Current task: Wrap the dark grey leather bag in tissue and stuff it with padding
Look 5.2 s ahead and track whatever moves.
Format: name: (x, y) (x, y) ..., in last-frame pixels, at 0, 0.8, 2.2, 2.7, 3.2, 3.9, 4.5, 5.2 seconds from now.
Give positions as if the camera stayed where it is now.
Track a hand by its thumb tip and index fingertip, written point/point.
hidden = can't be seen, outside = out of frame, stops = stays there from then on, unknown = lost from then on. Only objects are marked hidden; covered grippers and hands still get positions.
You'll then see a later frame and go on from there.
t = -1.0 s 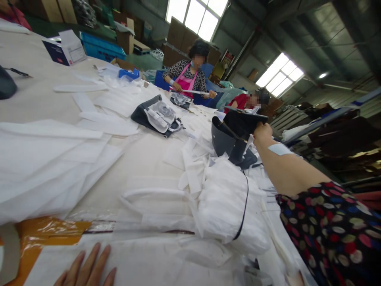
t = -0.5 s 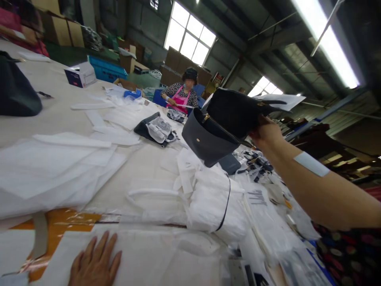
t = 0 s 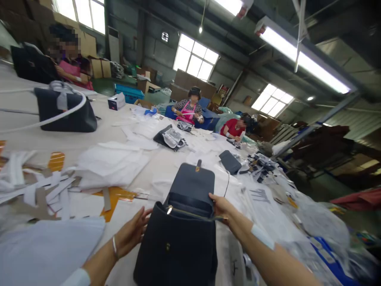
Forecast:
dark grey leather bag: (180, 230) (181, 285) (172, 280) (164, 285) (166, 285) (171, 269) (169, 275) (168, 273)
narrow white padding strip: hidden hidden hidden hidden (206, 223) (215, 229) (168, 234) (173, 239)
left hand: (145, 208)/(159, 211) outside/(139, 273) outside outside outside (172, 248)/(175, 236) (168, 260)/(176, 254) (174, 257)/(175, 242)
right hand: (208, 194)/(202, 196) (205, 231)/(197, 234) (196, 269)/(188, 281) outside (212, 228)/(208, 221) (222, 241)/(221, 235) (186, 236)/(181, 234) (185, 242)/(184, 247)

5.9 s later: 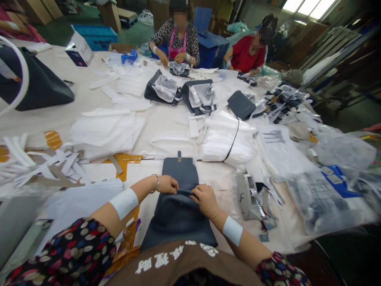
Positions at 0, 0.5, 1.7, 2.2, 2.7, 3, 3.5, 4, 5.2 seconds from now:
narrow white padding strip: (185, 191) (189, 194) (191, 190) (189, 186) (187, 183) (188, 184) (189, 184) (190, 184) (187, 179)
white tissue sheet: (80, 216) (80, 216) (80, 216) (80, 216) (80, 216) (80, 216) (86, 224) (97, 218) (107, 210)
left hand: (175, 193)/(177, 193) (177, 193)/(177, 198) (186, 187)/(185, 179) (182, 203)/(177, 192) (180, 190)/(176, 183) (177, 190)/(170, 183) (131, 208)/(125, 197) (91, 242)/(80, 232) (140, 200)/(147, 192)
right hand: (191, 196)/(192, 194) (194, 203)/(191, 199) (189, 191)/(189, 188) (192, 191)/(193, 188) (193, 181)/(189, 182) (192, 186)/(194, 185) (191, 187)/(194, 185) (192, 195)/(199, 183) (188, 183)/(190, 173)

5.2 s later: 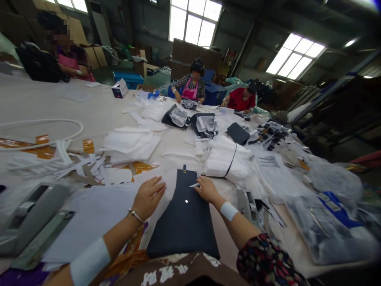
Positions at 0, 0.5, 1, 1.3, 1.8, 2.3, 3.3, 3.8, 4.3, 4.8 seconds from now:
white tissue sheet: (128, 203) (193, 191) (193, 194) (192, 193) (188, 195) (188, 199) stops
left hand: (163, 188)/(166, 185) (188, 199)/(192, 194) (187, 204)/(193, 195) (186, 205)/(193, 196) (189, 189)/(188, 186) (187, 195)/(183, 189) (187, 196)/(182, 190) (185, 194)/(179, 190) (180, 192)/(175, 183) (189, 169)/(184, 168)

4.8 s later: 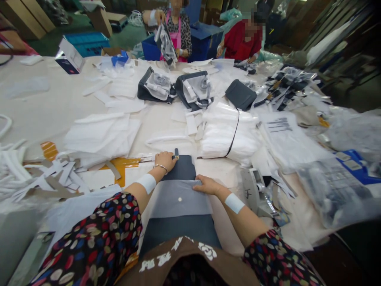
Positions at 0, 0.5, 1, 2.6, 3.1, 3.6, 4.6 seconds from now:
dark grey leather bag: (179, 211) (182, 219) (182, 224) (166, 257) outside outside outside
white tissue sheet: (180, 199) (183, 200) (188, 203) (172, 214) outside (163, 262) (174, 263)
left hand: (178, 159)/(173, 156) (177, 188)/(176, 189) (182, 200)/(178, 199) (158, 207)/(158, 208) outside/(145, 262) (132, 267)/(148, 243) (144, 273)/(145, 262)
right hand: (194, 189)/(196, 183) (201, 198)/(210, 186) (204, 211)/(198, 205) (192, 215)/(185, 214) unknown

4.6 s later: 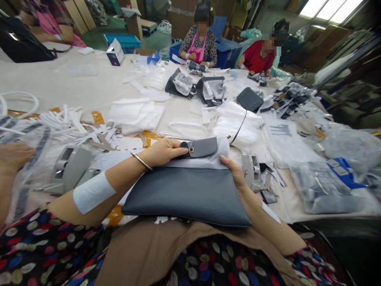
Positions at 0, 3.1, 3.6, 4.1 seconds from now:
dark grey leather bag: (189, 184) (193, 204) (211, 175) (190, 171)
white tissue sheet: (199, 161) (216, 169) (216, 153) hidden
left hand: (190, 151)/(185, 158) (189, 172)/(192, 172) (181, 174)/(187, 157) (174, 166)/(178, 174)

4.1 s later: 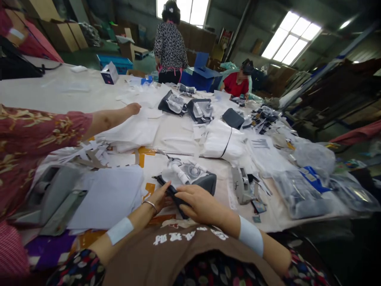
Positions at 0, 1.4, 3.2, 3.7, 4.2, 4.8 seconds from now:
white tissue strip: hidden hidden (221, 122) (205, 120) (216, 184) (229, 179)
left hand: (172, 182)/(176, 190) (174, 181)/(172, 177) unknown
right hand: (184, 207)/(177, 198) (198, 179)/(197, 182) (223, 130)/(222, 127) (210, 125)/(209, 121) (221, 184)/(218, 183) (214, 181)/(211, 178)

